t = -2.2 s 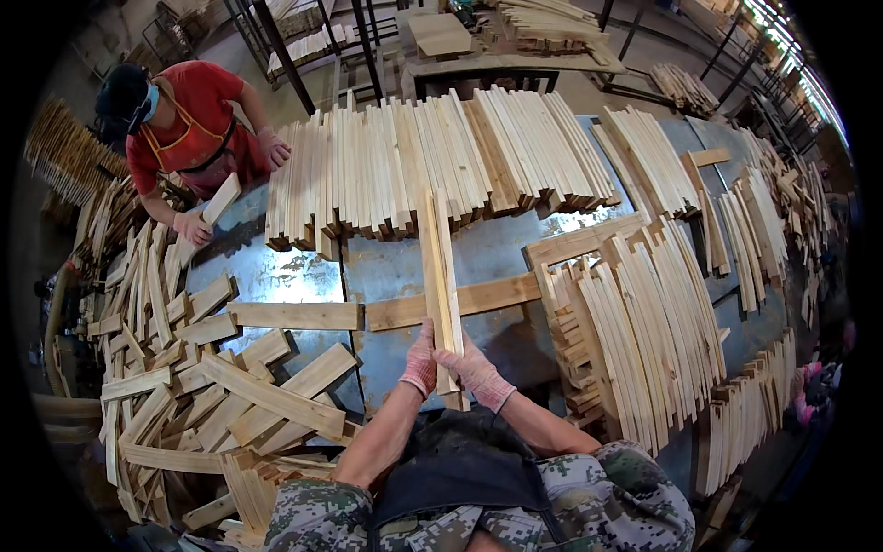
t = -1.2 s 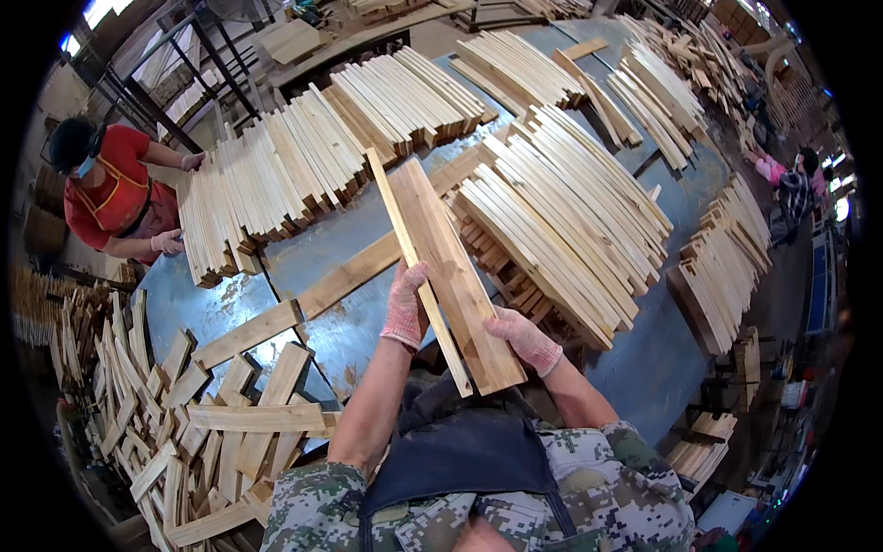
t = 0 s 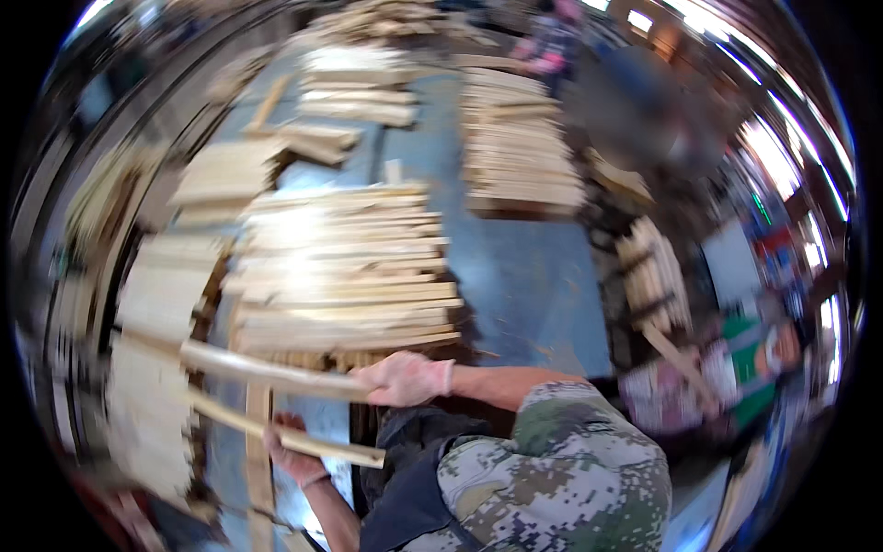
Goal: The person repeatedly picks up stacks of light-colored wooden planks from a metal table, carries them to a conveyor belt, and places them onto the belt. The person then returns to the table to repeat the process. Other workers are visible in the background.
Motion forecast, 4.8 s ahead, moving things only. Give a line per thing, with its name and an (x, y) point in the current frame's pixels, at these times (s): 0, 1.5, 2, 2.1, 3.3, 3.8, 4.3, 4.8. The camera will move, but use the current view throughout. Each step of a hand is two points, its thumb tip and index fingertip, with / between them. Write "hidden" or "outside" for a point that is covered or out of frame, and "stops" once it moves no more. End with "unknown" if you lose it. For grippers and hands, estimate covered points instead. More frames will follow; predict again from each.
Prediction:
pale wooden plank: (280, 433) (237, 460) (233, 464) (235, 464) (257, 476) (266, 499) (268, 490) (266, 488)
reddish wooden plank: (283, 375) (383, 228) stops
plank with red writing: hidden (444, 296) (444, 296) (444, 296) (395, 261) (354, 264) (349, 245) (349, 241)
left hand: (265, 430)/(278, 417) (238, 463)/(240, 447) (246, 470)/(250, 452) (246, 470)/(249, 452) (264, 478)/(258, 462) (268, 497)/(256, 487) (268, 489)/(265, 477) (268, 487)/(265, 475)
right hand: (373, 399)/(353, 376) (295, 394)/(287, 353) (337, 392)/(328, 350) (392, 314)/(403, 270) (412, 223)/(407, 226) (364, 239)/(364, 240) (354, 242)/(354, 233) (352, 249)/(351, 238)

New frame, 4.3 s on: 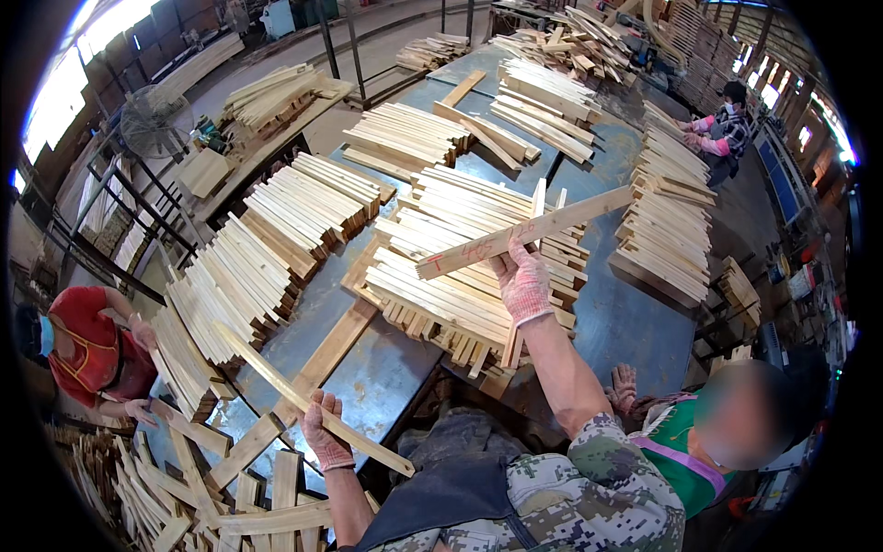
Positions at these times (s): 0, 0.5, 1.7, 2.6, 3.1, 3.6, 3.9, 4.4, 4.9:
pale wooden plank: (308, 407) (307, 404) (301, 408) (321, 538) outside outside outside hidden hidden
plank with red writing: (526, 233) (527, 230) (484, 222) (327, 336) (301, 476) (271, 510) (265, 489) (341, 443) (552, 384)
left hand: (310, 406)/(313, 396) (311, 404)/(313, 395) (309, 409)/(303, 401) (325, 550)/(318, 515) outside outside outside outside (341, 521)/(342, 513)
right hand: (515, 238)/(516, 231) (510, 244)/(512, 234) (477, 242)/(479, 235) (355, 317)/(347, 306) (334, 426)/(322, 412) (340, 460)/(334, 452) (342, 450)/(337, 441) (384, 422)/(376, 406) (523, 380)/(519, 359)

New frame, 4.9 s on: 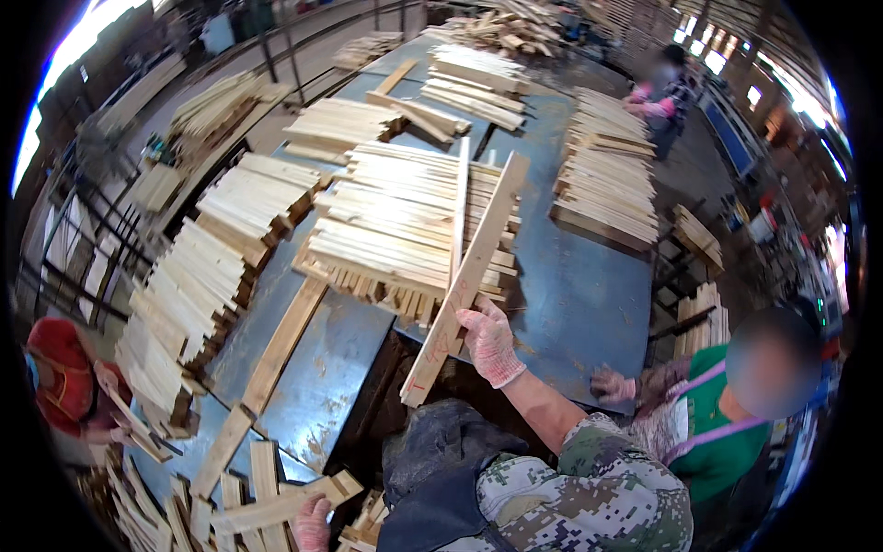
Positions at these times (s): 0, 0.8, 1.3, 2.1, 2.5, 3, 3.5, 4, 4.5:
plank with red writing: (468, 279) (596, 332) (591, 348) (615, 313) (583, 331) (583, 331) hidden hidden hidden
left hand: (322, 503)/(322, 496) (371, 458)/(367, 452) (383, 456)/(380, 452) (363, 459)/(362, 452) (353, 460)/(351, 454) (294, 421)/(295, 417) (221, 359)/(223, 361) (228, 353)/(218, 369) (221, 355)/(210, 381)
right hand: (463, 314)/(457, 296) (596, 335)/(591, 326) (596, 335)/(596, 323) (604, 338)/(596, 337) (485, 398)/(490, 402) (263, 375)/(259, 357) (520, 48)/(547, 46) (244, 242)/(248, 229) (241, 266)/(251, 248)

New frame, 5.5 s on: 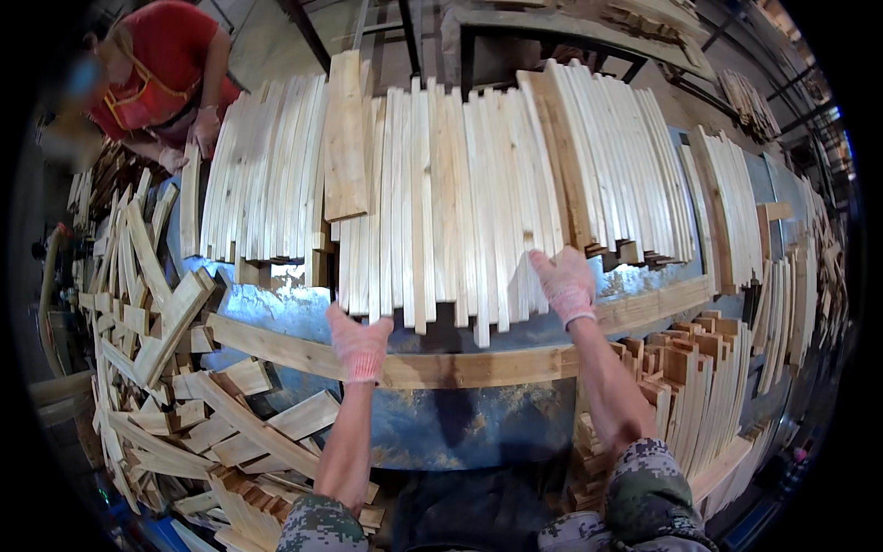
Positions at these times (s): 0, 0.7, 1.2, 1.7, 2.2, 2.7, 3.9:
wide batch of pale planks: (448, 207) (447, 367) (448, 354) (445, 361) (445, 419) (392, 472) outside
small bunch of pale planks: hidden (354, 351) (352, 347) (355, 355) (355, 397) (302, 468) outside
left hand: (383, 320)/(343, 305) (378, 442)/(359, 445) (362, 352)/(338, 335) (372, 373)/(368, 351) (372, 430)/(363, 406) (313, 515)/(302, 477) outside
right hand: (534, 255)/(560, 266) (530, 402)/(541, 398) (536, 327)/(536, 335) (540, 323)/(545, 341) (559, 385)/(559, 403) (520, 432)/(514, 436) outside

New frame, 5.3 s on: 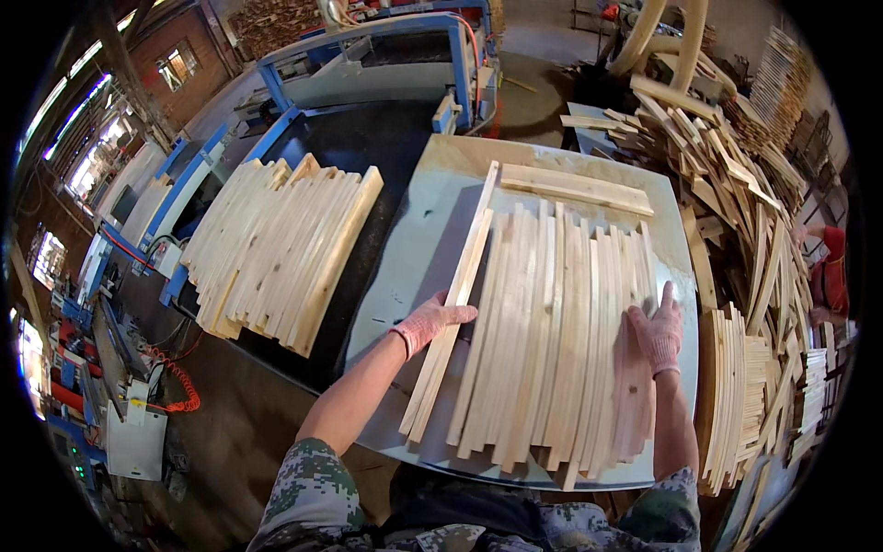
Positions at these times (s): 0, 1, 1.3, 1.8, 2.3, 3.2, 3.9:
wide batch of pale planks: (559, 338) (578, 337) stops
small bunch of pale planks: (454, 304) (354, 261) (352, 257) stops
single wooden plank: hidden (267, 302) (267, 302) (320, 302) (261, 252) (249, 246) (221, 208)
left hand: (475, 312)/(462, 295) (330, 321)/(330, 279) (340, 319)/(345, 278) (341, 321)/(346, 279) (330, 305)/(326, 267) (184, 257)/(165, 243) (179, 254)/(175, 246)
right hand: (635, 307)/(668, 285) (344, 255)/(364, 263) (459, 304)/(486, 273) (489, 333)/(516, 297) (361, 255)/(394, 242) (404, 267)/(418, 263) (391, 250)/(403, 245)

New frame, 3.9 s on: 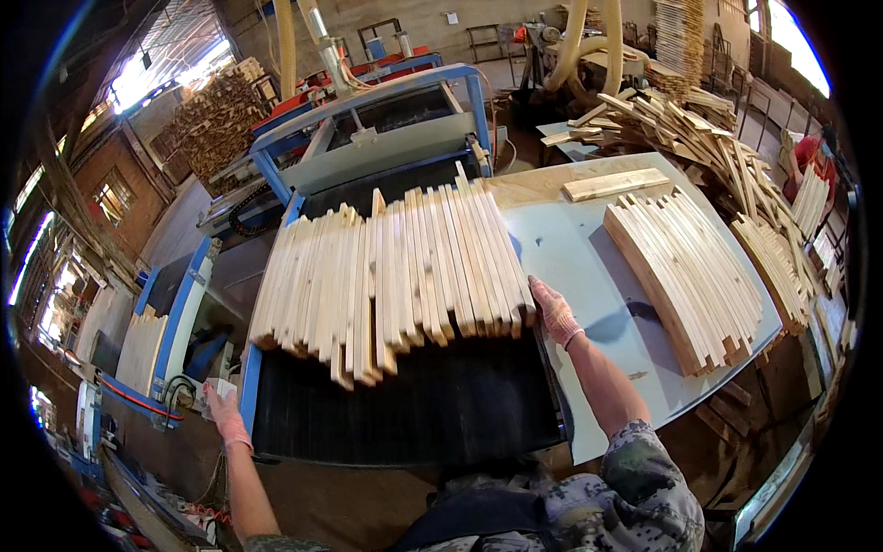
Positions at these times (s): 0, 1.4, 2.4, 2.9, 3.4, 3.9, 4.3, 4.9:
wide batch of pale planks: (683, 280) (683, 280) (674, 286) (661, 282) (580, 313) (371, 353) (303, 358) (325, 342)
left hand: (230, 390)/(217, 382) (456, 433)/(476, 414) (609, 380)/(588, 348) (635, 351)/(608, 323) (551, 369)/(507, 337) (331, 381)/(300, 363) (282, 369)/(257, 357) (307, 348)/(295, 333)
right hand: (536, 281)/(529, 278) (568, 358)/(572, 333) (725, 243)/(724, 262) (709, 256)/(709, 276) (641, 290)/(646, 304) (419, 341)/(439, 347) (328, 352)/(342, 358) (464, 497)/(464, 496)

